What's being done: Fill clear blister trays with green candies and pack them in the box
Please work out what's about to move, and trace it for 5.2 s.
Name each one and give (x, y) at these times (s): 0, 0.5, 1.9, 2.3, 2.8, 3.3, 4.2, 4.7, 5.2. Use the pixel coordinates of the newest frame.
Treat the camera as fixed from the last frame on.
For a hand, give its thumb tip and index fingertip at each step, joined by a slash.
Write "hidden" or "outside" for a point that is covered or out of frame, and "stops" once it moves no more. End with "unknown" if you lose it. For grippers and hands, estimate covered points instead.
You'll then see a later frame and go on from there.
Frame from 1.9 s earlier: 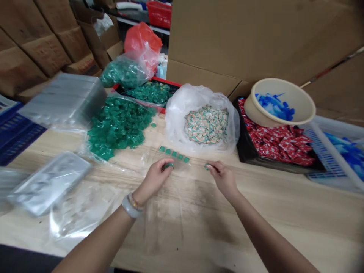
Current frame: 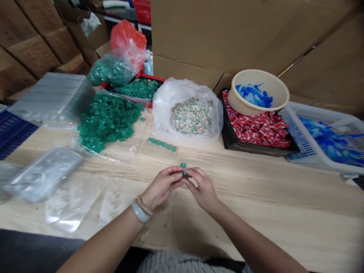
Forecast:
green square candy: (184, 174) (191, 166) (194, 161) (191, 166) (189, 158) stops
green square candy: hidden hidden hidden hidden hidden hidden (140, 192) (145, 196) (146, 179)
left hand: (183, 175)/(184, 170) (186, 168)/(191, 167) (195, 165)/(195, 167) (185, 180)/(186, 178) (151, 243)/(156, 218) (107, 142)/(111, 140) (134, 195)/(138, 190) (137, 197)/(141, 193) (127, 182)/(133, 183)
right hand: (185, 180)/(181, 171) (195, 168)/(189, 165) (197, 164)/(195, 160) (193, 169)/(188, 167) (179, 163)/(178, 154) (128, 126)/(125, 128) (155, 182)/(154, 178) (148, 185)/(148, 182) (141, 184)/(142, 178)

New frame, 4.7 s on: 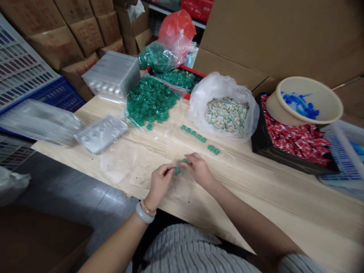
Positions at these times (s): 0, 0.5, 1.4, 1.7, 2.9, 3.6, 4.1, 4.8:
green square candy: (177, 171) (184, 155) (200, 156) (190, 160) (186, 163) stops
clear blister tray: (181, 179) (181, 179) (181, 179) (181, 179) (184, 174) (186, 172) stops
left hand: (173, 168)/(177, 166) (172, 152)/(175, 155) unknown
right hand: (183, 162)/(181, 159) (186, 156)/(185, 152) (202, 156)/(202, 156) (192, 161)/(188, 158) (192, 165)/(186, 163) (193, 169)/(191, 171) (191, 184)/(185, 180) (197, 83)/(200, 87)

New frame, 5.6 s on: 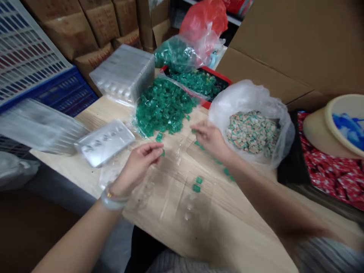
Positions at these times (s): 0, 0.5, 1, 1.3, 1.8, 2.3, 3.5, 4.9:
green square candy: (194, 131) (197, 165) (200, 205) stops
green square candy: (162, 153) (186, 216) (201, 225) hidden hidden hidden (197, 211) (197, 211)
green square candy: hidden hidden hidden hidden hidden (166, 142) (196, 217) (195, 217)
green square candy: hidden hidden hidden hidden hidden (159, 143) (168, 232) (171, 177)
clear blister tray: hidden hidden hidden hidden hidden hidden (165, 217) (165, 194)
left hand: (164, 152)/(164, 147) (188, 224)/(188, 211) (197, 227)/(197, 211) (184, 228)/(191, 215) (159, 141)/(159, 137) (164, 144)/(166, 138) (167, 230)/(165, 229) (185, 236)/(184, 209)
right hand: (197, 135)/(190, 131) (199, 209)/(190, 204) (206, 233)/(198, 224) (197, 212)/(192, 209) (174, 147)/(166, 142) (166, 146)/(161, 141) (204, 229)/(198, 221) (174, 179)/(169, 176)

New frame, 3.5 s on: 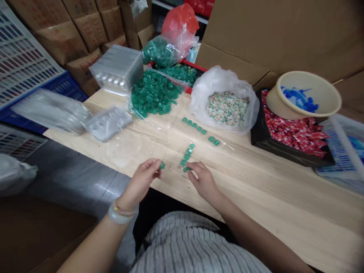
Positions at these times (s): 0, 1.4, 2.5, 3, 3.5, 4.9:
green square candy: (162, 165) (164, 143) stops
green square candy: hidden hidden hidden (152, 96) (156, 125) (155, 141)
left hand: (161, 161)/(160, 166) (178, 182)/(176, 166) (147, 109)/(150, 108) (149, 102)/(150, 97) (159, 124)/(159, 127) (153, 117)/(154, 114)
right hand: (191, 171)/(186, 167) (166, 144)/(162, 143) (156, 96)/(154, 95) (155, 95)/(157, 98) (159, 130)/(158, 126) (171, 101)/(168, 101)

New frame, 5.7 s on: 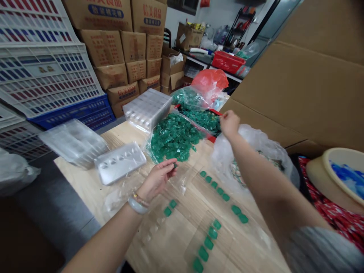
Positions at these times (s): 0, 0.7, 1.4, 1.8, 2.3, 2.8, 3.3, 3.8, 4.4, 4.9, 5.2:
green square candy: (173, 166) (171, 198) (168, 223) (167, 235) (178, 226) (177, 229) stops
green square candy: hidden hidden hidden hidden hidden hidden hidden (144, 229) (157, 242) (158, 239) (158, 238)
clear blister tray: (161, 222) (161, 222) (159, 236) (168, 232) (176, 227) (173, 231) stops
left hand: (175, 166)/(177, 161) (163, 207)/(169, 199) (151, 260)/(159, 253) (154, 260)/(165, 245) (169, 233)/(171, 237) (165, 189)/(164, 195) (163, 162)/(165, 163) (142, 225)/(152, 219) (152, 245)/(155, 241) (148, 262)/(151, 240) (149, 265)/(151, 237)
right hand: (219, 118)/(219, 119) (175, 204)/(170, 198) (164, 238)/(160, 238) (171, 238)/(168, 231) (174, 233)/(173, 224) (176, 210)/(174, 199) (173, 171)/(169, 170) (168, 234)/(164, 235) (158, 258)/(155, 242) (152, 252)/(155, 246) (154, 249)/(156, 237)

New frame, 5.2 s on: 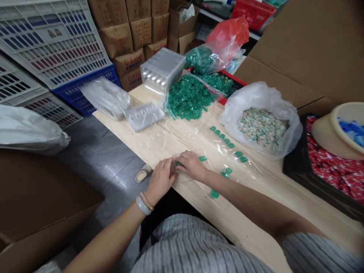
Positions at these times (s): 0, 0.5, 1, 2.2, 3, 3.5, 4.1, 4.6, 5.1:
green square candy: (178, 164) (182, 164) hidden (178, 171) (178, 171) (178, 171) hidden hidden hidden
green square candy: hidden hidden hidden hidden (196, 121) (225, 126) (257, 161) (256, 160) (261, 161)
green square candy: hidden hidden hidden hidden (186, 111) (213, 130) (252, 161) stops
clear blister tray: (222, 184) (222, 184) (224, 184) (208, 180) stops
clear blister tray: (188, 167) (193, 167) (196, 157) (185, 161) stops
left hand: (174, 174)/(175, 159) (177, 173)/(180, 160) (193, 164)/(197, 154) (185, 117)/(186, 117) (187, 110)/(191, 106) (218, 125)/(220, 122) (258, 164)/(258, 161) (257, 165)/(258, 162) (256, 164)/(255, 163)
right hand: (176, 167)/(177, 162) (183, 169)/(182, 160) (219, 205)/(221, 188) (196, 119)/(191, 118) (196, 122)/(194, 121) (230, 128)/(228, 126) (260, 163)/(255, 157) (259, 163)/(255, 159) (263, 165)/(260, 161)

